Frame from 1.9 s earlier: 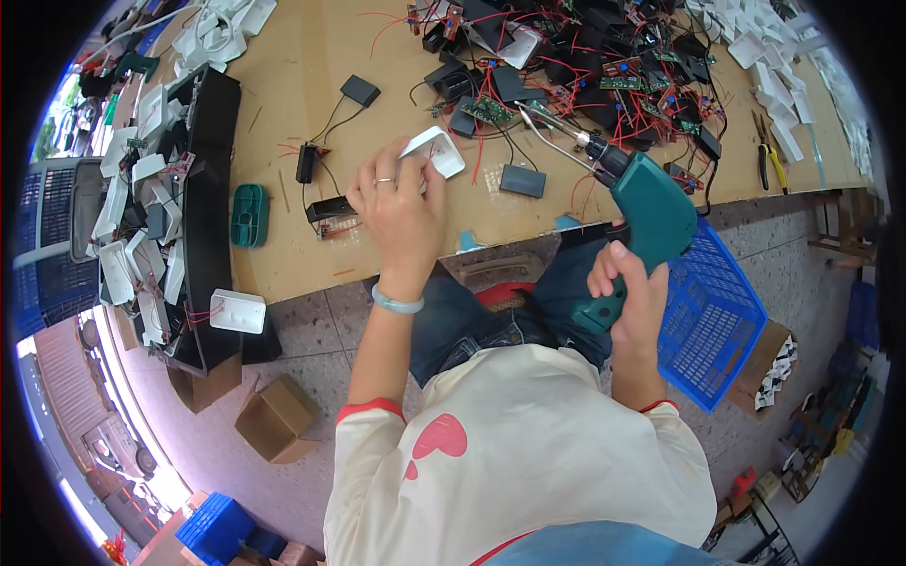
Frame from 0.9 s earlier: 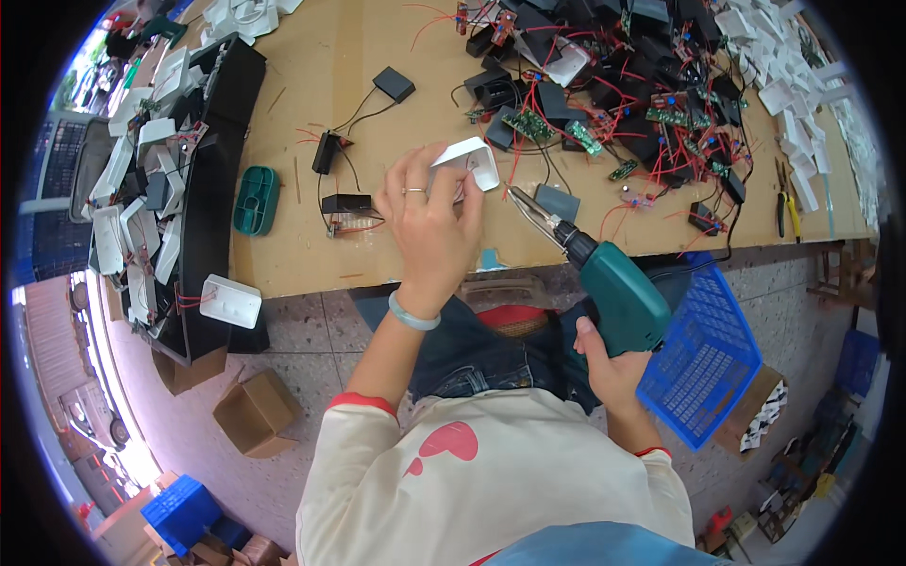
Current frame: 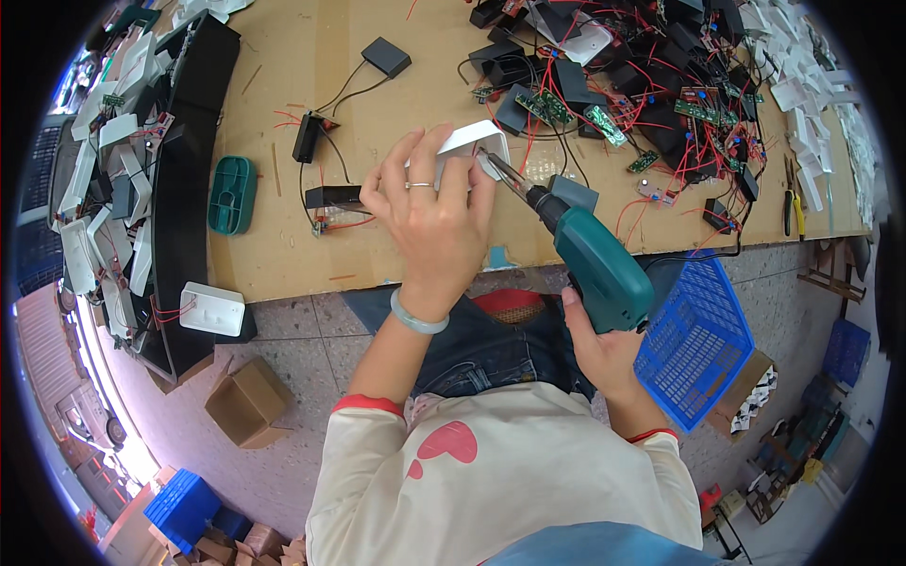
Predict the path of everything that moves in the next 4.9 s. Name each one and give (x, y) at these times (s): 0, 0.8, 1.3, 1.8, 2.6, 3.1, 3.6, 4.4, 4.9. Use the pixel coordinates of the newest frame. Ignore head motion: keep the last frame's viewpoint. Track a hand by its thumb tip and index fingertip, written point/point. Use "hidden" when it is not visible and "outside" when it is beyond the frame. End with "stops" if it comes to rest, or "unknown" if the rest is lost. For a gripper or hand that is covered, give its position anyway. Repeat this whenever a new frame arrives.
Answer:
green soldering gun: (597, 265) (598, 267) (600, 265) (597, 263) (598, 266) (595, 264) (598, 268) (678, 296) (679, 298)
right hand: (567, 294)/(574, 263) (564, 298)/(574, 271) (566, 295)/(573, 265) (566, 294)/(574, 268) (564, 299)/(574, 272) (561, 297)/(573, 281) (564, 300)/(576, 276) (623, 317)/(638, 288) (624, 319)/(639, 289)

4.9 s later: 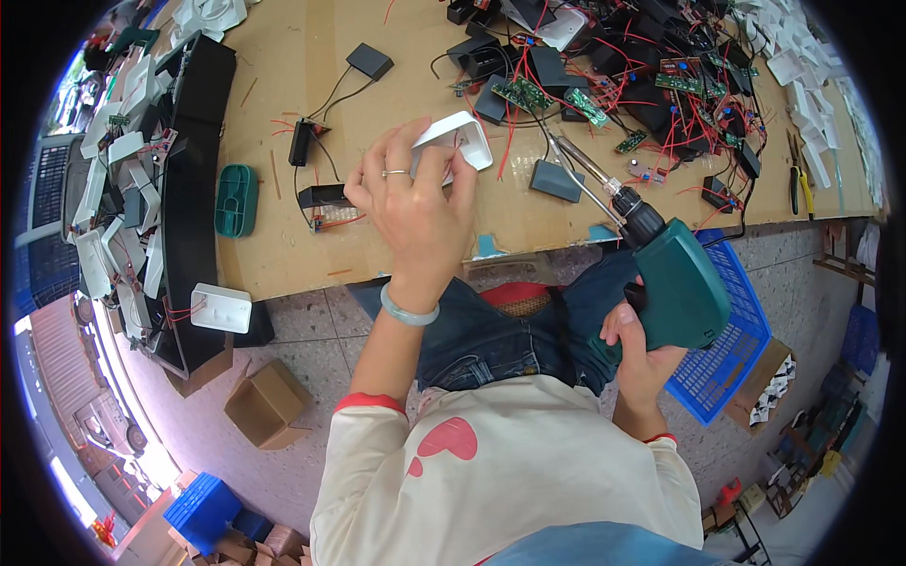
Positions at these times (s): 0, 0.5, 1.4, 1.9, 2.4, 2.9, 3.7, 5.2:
green soldering gun: (678, 280) (679, 280) (589, 252) stops
right hand: (622, 305)/(636, 273) (623, 306)/(638, 274) (557, 286)/(567, 254) (556, 282)/(566, 252) (556, 281)/(564, 253) stops

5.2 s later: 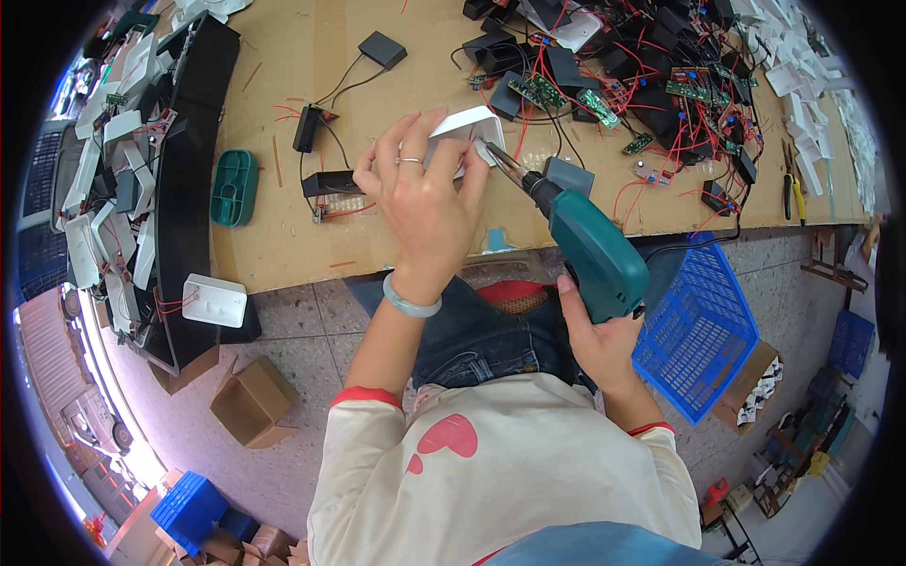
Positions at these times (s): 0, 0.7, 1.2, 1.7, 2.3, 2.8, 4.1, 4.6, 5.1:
green soldering gun: (593, 249) (592, 245) (594, 246) (596, 249) (678, 275) (691, 269) (692, 271) (705, 260) (688, 239)
white plastic casing: (469, 134) (468, 134) (469, 134) (468, 133) (471, 137) (472, 139) (459, 126) (187, 120) (80, 273)
small black box with wired circuit board: (327, 184) (327, 184) (327, 184) (327, 184) (327, 184) (327, 184) (327, 184) (302, 176) (139, 298)
left hand: (474, 153)/(465, 153) (474, 153)/(464, 154) (474, 152)/(464, 154) (473, 152)/(464, 153) (472, 154)/(464, 154) (468, 154)/(462, 155) (451, 136)/(442, 132) (189, 129)/(204, 118) (72, 270)/(77, 272)
right hand: (563, 281)/(572, 256) (562, 276)/(572, 256) (563, 278)/(572, 256) (563, 281)/(573, 259) (620, 297)/(639, 261) (637, 291)/(652, 256) (639, 292)/(653, 259) (654, 280)/(665, 244) (642, 264)/(652, 224)

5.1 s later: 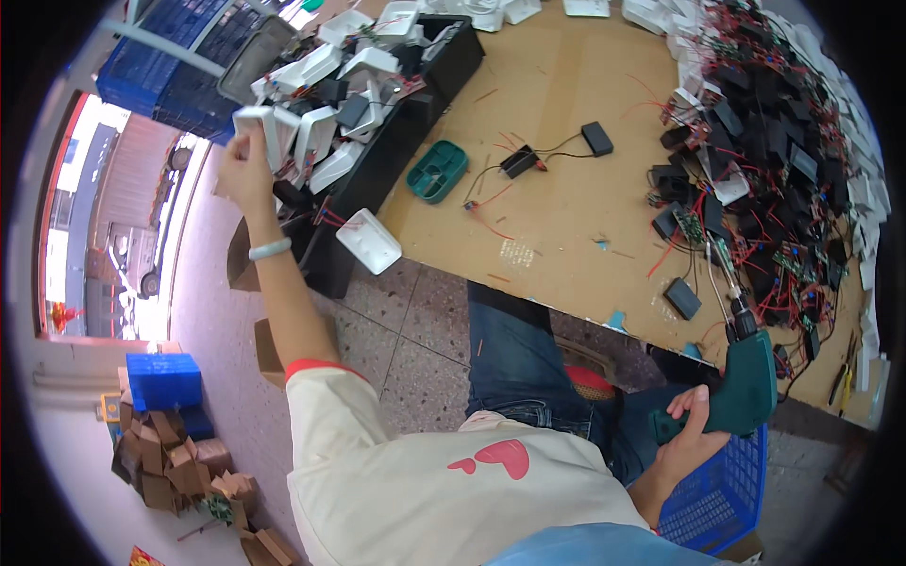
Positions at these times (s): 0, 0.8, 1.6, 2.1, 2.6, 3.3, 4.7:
green soldering gun: (745, 379) (752, 391) (746, 386) (777, 409) (775, 404) (766, 420) (756, 402)
white plastic casing: (258, 136) (279, 140) stops
white plastic casing with red wires: (368, 241) (362, 232) (288, 209) (299, 228) stops
white plastic casing: hidden hidden (689, 102) (689, 102) (654, 130) (581, 64) (615, 248)
left hand: (249, 128)/(249, 134) (399, 202)/(356, 183) (284, 217)/(275, 187) (614, 102)/(616, 65) (653, 131)/(654, 127) (541, 65)/(555, 50) (472, 208)/(467, 198)
right hand: (705, 386)/(724, 360) (713, 393)/(730, 372) (706, 390)/(722, 367) (737, 405)/(754, 385) (737, 403)/(753, 385) (729, 415)/(745, 396) (712, 405)/(728, 384)

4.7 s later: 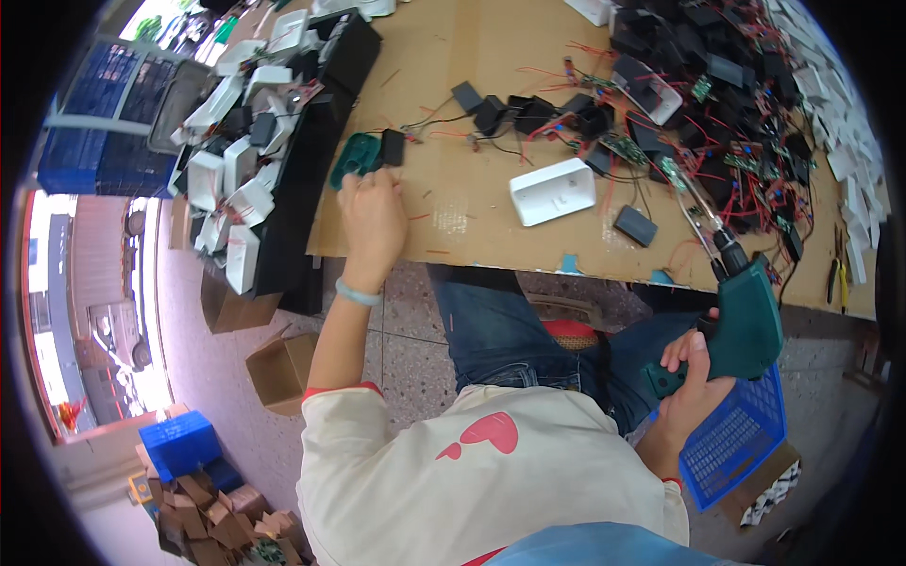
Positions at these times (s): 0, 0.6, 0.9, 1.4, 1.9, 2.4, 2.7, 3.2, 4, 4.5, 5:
green soldering gun: (746, 316) (683, 320) (661, 303) (651, 287) (651, 284) (647, 286) (648, 290) (655, 299) (678, 321) (679, 331) (672, 329)
small black box with wired circuit board: (394, 147) (441, 205) stops
left hand: (401, 189)/(394, 180) (550, 215)/(544, 209) (553, 192)/(549, 190) (555, 191)/(548, 186) (557, 193)/(550, 184) (560, 194)/(552, 183) (559, 192)/(552, 183) (559, 193)/(551, 186) (538, 237)/(530, 219) (530, 235)/(532, 221) (545, 224)/(544, 214)
right hand: (698, 329)/(710, 302) (642, 341)/(660, 314) (628, 326)/(641, 300) (617, 310)/(629, 290) (616, 308)/(629, 288) (615, 312)/(630, 290) (615, 314)/(630, 291) (618, 321)/(634, 296) (634, 338)/(651, 313) (634, 345)/(652, 320) (628, 349)/(648, 323)

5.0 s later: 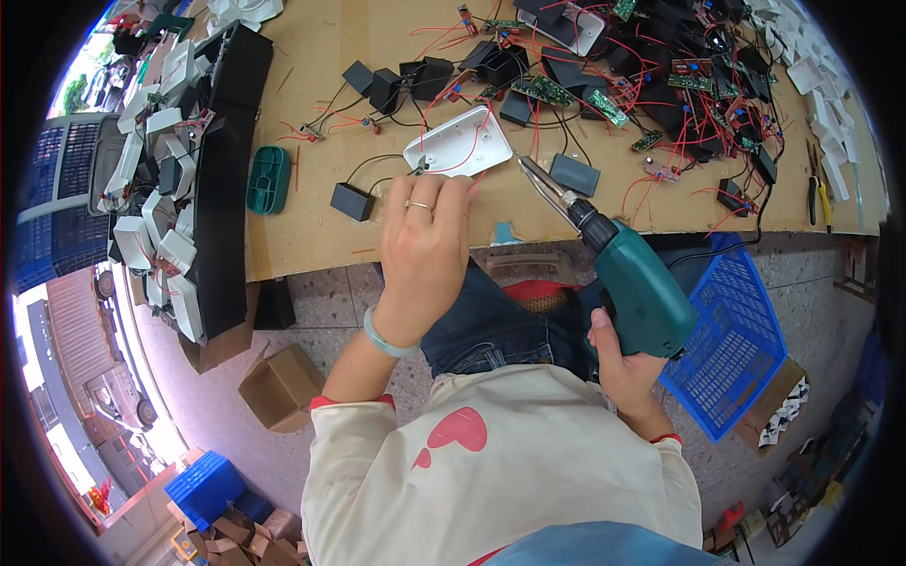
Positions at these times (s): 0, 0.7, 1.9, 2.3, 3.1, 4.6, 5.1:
green soldering gun: (640, 284) (611, 261) (601, 255) (602, 257) (603, 252) (620, 270) (645, 280)
white plastic casing: (459, 146) (475, 149) stops
left hand: (469, 197)/(464, 186) (481, 166)/(477, 162) stops
right hand: (593, 314)/(610, 283) (575, 292)/(588, 262) (570, 284)/(584, 264) (571, 286)/(585, 267) (571, 284)/(583, 263) (580, 297)/(594, 271) (596, 306)/(614, 275)

